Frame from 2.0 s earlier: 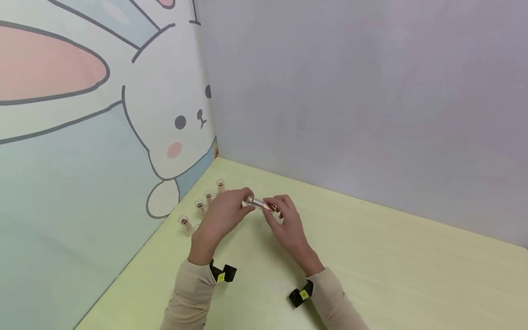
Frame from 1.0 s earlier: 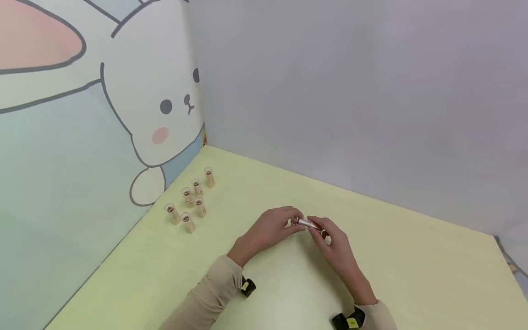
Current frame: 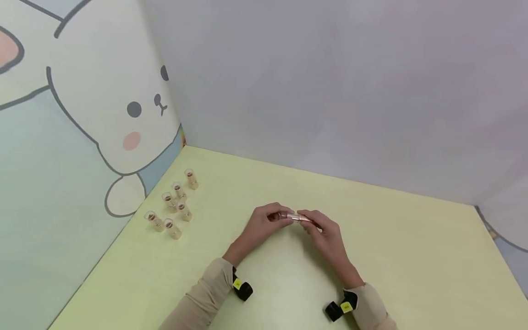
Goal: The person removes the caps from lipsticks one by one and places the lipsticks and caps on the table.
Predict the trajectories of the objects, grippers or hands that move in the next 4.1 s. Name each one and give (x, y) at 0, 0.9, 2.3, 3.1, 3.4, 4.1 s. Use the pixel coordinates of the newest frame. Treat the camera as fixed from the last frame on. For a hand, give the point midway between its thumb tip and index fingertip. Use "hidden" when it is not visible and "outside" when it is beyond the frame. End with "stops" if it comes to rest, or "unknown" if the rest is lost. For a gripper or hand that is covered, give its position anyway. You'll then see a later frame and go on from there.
gold lipstick with red tip: (298, 218) (297, 219) (313, 214) (310, 214) (309, 216) (315, 215)
clear lipstick cap: (285, 215) (284, 217) (287, 213) (278, 209) stops
left hand: (294, 221) (294, 222) (287, 217) (283, 212) (282, 213) (282, 217)
right hand: (301, 222) (301, 222) (320, 215) (315, 218) stops

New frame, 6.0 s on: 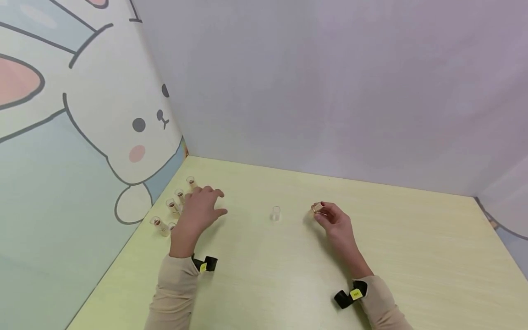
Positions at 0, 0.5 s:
left hand: (222, 205) (203, 210)

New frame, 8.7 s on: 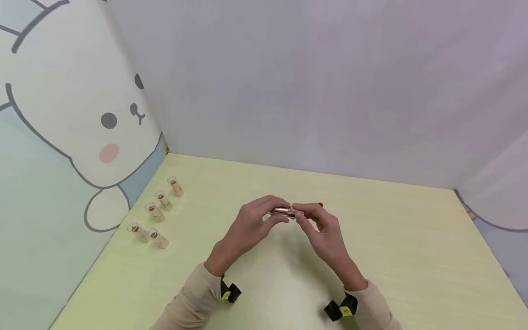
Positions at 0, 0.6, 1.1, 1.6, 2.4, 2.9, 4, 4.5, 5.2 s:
clear lipstick cap: (277, 212) (278, 213) (277, 214) (276, 214) (269, 209) (267, 212) (263, 210) (259, 205) (250, 202)
left hand: (290, 219) (290, 218) (289, 219) (289, 218) (281, 214) (282, 217) (272, 215) (264, 211) (260, 208)
right hand: (296, 216) (297, 216) (297, 217) (298, 216) (299, 215) (296, 218) (295, 223) (285, 217) (285, 215)

